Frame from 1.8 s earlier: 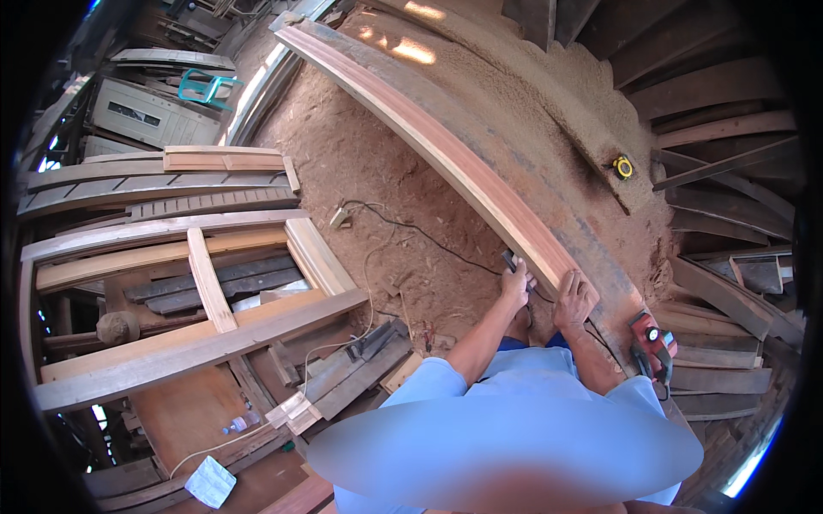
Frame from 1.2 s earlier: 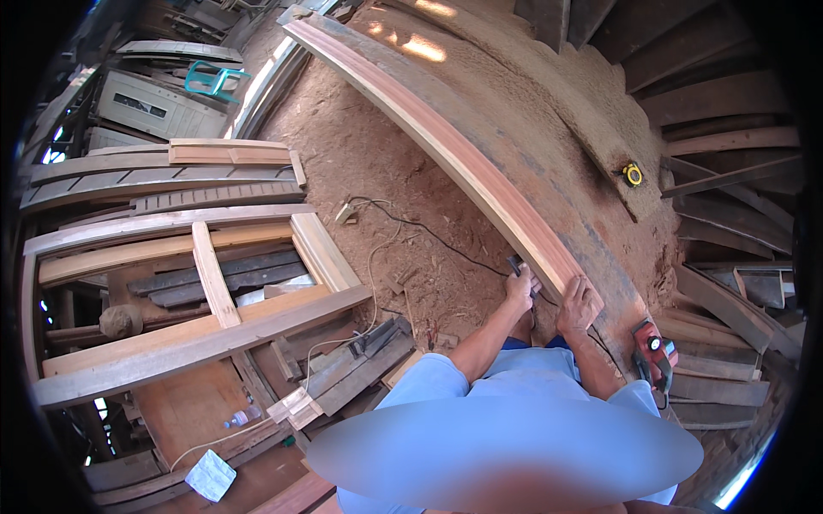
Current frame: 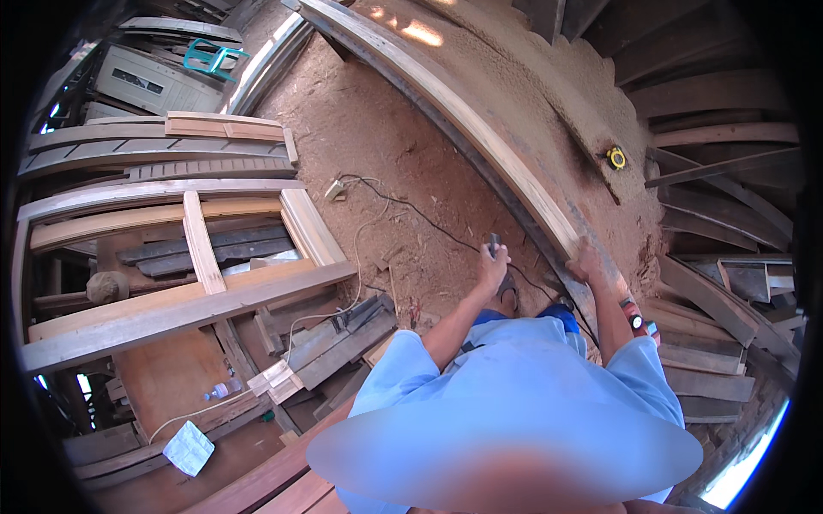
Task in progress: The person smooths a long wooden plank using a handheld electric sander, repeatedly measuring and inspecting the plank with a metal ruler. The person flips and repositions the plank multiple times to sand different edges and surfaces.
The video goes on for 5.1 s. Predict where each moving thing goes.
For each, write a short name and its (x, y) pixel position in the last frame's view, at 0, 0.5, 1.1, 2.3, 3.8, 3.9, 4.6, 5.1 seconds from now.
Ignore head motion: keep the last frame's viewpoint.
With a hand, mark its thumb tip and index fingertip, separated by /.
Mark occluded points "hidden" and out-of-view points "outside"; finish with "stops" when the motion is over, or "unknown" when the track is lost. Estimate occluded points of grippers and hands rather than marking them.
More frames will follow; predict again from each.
long reddish wooden plank: (469, 122) (481, 133) (483, 132) (462, 113) (453, 133) (452, 134) (496, 158) (495, 235)
metal try square with black handle: (494, 244) (575, 209) (619, 258) stops
left hand: (503, 244)/(499, 245) (575, 261)/(574, 240) (565, 293)/(576, 262) (515, 291)/(509, 285) (523, 262)/(520, 259) (526, 259)/(526, 256) (526, 252)/(542, 223) (365, 237)/(418, 158)
right hand: (569, 264)/(582, 241) (585, 231)/(562, 233) (594, 290)/(605, 280) (572, 267)/(588, 238) (551, 284)/(550, 277) (546, 288)/(544, 281) (640, 280)/(594, 256) (650, 473)/(650, 223)

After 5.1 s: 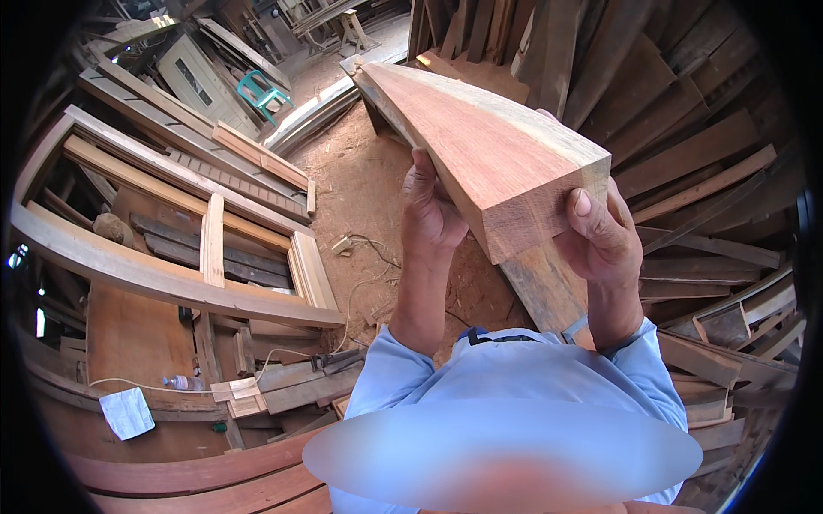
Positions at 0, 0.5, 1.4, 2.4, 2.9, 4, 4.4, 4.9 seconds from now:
long reddish wooden plank: (478, 139) (464, 145) (484, 158) (479, 151) (446, 138) (482, 150) (461, 189) (432, 207)
left hand: (413, 163)/(445, 141) (396, 172)/(433, 143) (427, 182)/(460, 155) (448, 172)/(489, 146) (443, 175)/(488, 150) (445, 177)/(497, 151) (452, 215)/(498, 202) (455, 260)/(484, 242)
right hand: (585, 198)/(540, 126) (560, 205)/(516, 120) (554, 245)/(515, 126) (500, 261)/(552, 139) (487, 237)/(532, 122) (518, 275)/(573, 157) (498, 323)/(547, 235) (496, 355)/(474, 288)

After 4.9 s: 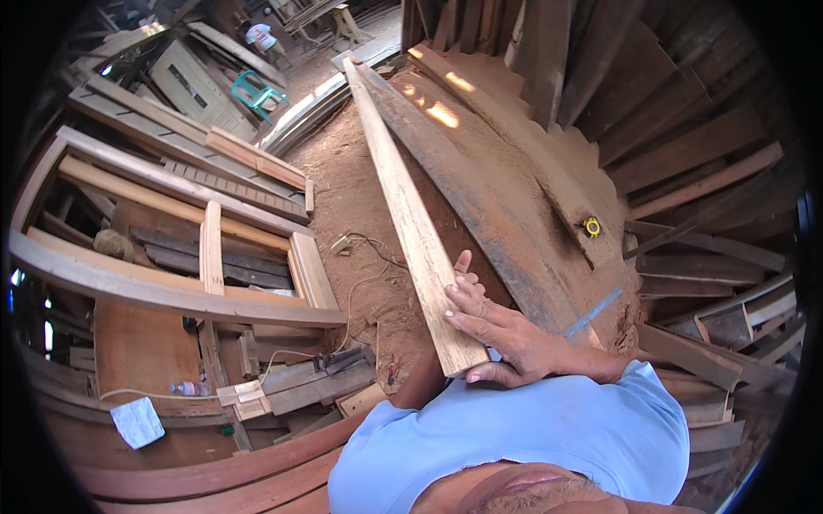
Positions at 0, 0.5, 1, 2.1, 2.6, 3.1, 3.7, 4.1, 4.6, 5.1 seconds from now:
long reddish wooden plank: (411, 225) (415, 222) (419, 230) (429, 235) (413, 226) (421, 233) (428, 238) (432, 238) (417, 230) (424, 235)
metal try square with black handle: (590, 315) (603, 305) (590, 319) (469, 207) (412, 186) (415, 177) (433, 186) (433, 187) (332, 280) (460, 345)
left hand: (440, 275)/(470, 256) (431, 288)/(473, 268) (432, 287)/(478, 273) (425, 285)/(471, 276) (387, 235)/(400, 227) (379, 208)/(379, 206) (401, 211)/(399, 209) (403, 212)/(400, 210) (357, 302)/(363, 303) (469, 338)/(467, 331)
right hand: (472, 380)/(450, 313) (560, 316)/(574, 309) (571, 352)/(580, 346) (475, 215)/(471, 225) (401, 249)/(418, 245) (448, 243)/(451, 231) (452, 252)/(451, 245) (458, 250)/(450, 247) (474, 261)/(454, 280) (470, 288)/(454, 310)

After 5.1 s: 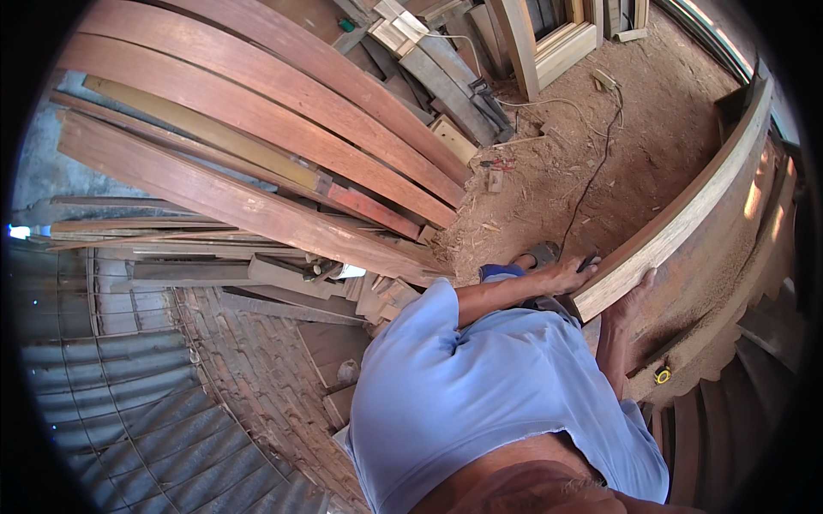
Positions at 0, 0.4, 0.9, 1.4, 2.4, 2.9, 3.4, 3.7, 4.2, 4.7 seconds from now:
long reddish wooden plank: (694, 212) (696, 201) (697, 204) (692, 213) (678, 220) (679, 225) (665, 223) (664, 221) (670, 218) (676, 223)
metal try square with black handle: (588, 262) (583, 267) (583, 270) (583, 273) (580, 273) (580, 272) (566, 268) stops
left hand: (594, 270)/(593, 261) (592, 272)/(587, 268) (591, 270)/(586, 275) (589, 277)/(589, 273) (583, 277)/(582, 272) (584, 273)/(582, 269) (567, 269)/(564, 275) (565, 269)/(561, 275) (564, 266)/(559, 269) (567, 268)/(558, 264)
right hand: (653, 271)/(626, 252) (642, 273)/(625, 254) (639, 274)/(617, 256) (642, 283)/(620, 266) (636, 279)/(619, 263) (636, 278)/(620, 261) (628, 276)/(609, 261) (624, 277)/(605, 261) (626, 276)/(607, 262) (609, 283)/(590, 280)

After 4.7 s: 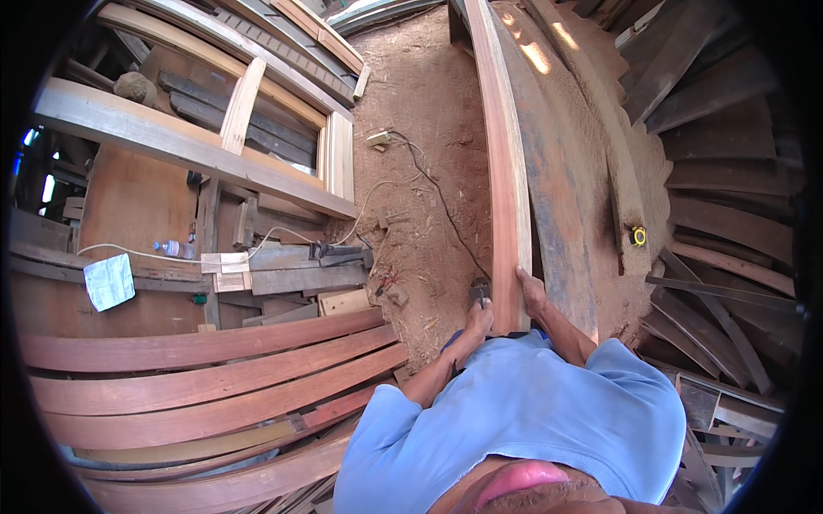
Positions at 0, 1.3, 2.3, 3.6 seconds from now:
long reddish wooden plank: (507, 167) (548, 194) (541, 223) (535, 234)
metal try square with black handle: (484, 296) (512, 272) (591, 321) (618, 300)
yellow tape measure: (639, 236) (639, 236) (639, 236) (581, 299)
left hand: (488, 296)/(483, 299) (508, 288)/(504, 277) (545, 305)/(536, 304) (545, 310)/(547, 313)
right hand: (521, 266)/(511, 280) (542, 303)/(551, 288) (573, 369)/(575, 364) (584, 293)/(572, 292)

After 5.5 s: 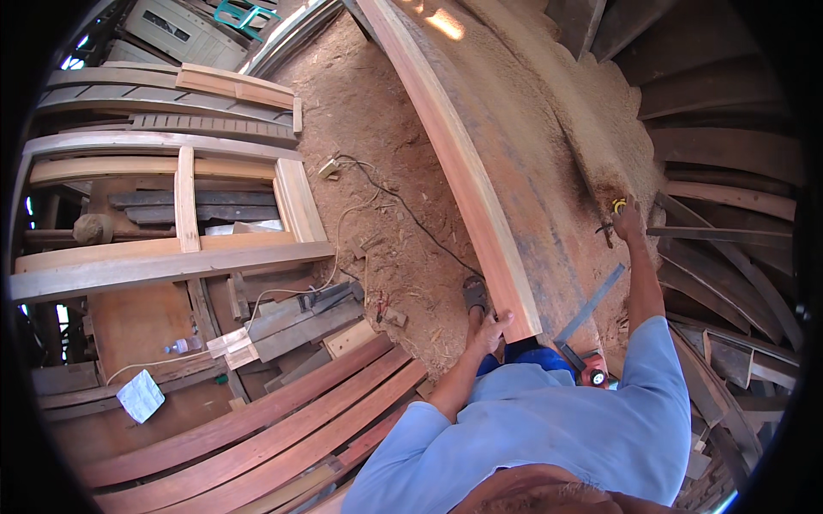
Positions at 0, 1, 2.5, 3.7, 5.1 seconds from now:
long reddish wooden plank: (460, 161) (443, 170) (419, 144) (445, 145) (126, 370)
left hand: (511, 314)/(509, 307) (476, 324)/(534, 310) (480, 348)/(453, 330) (496, 324)/(483, 309) (177, 325)/(262, 236)
right hand: (614, 214)/(629, 192) (507, 380)/(538, 323) (488, 299)/(468, 311) (513, 295)/(510, 306) unknown

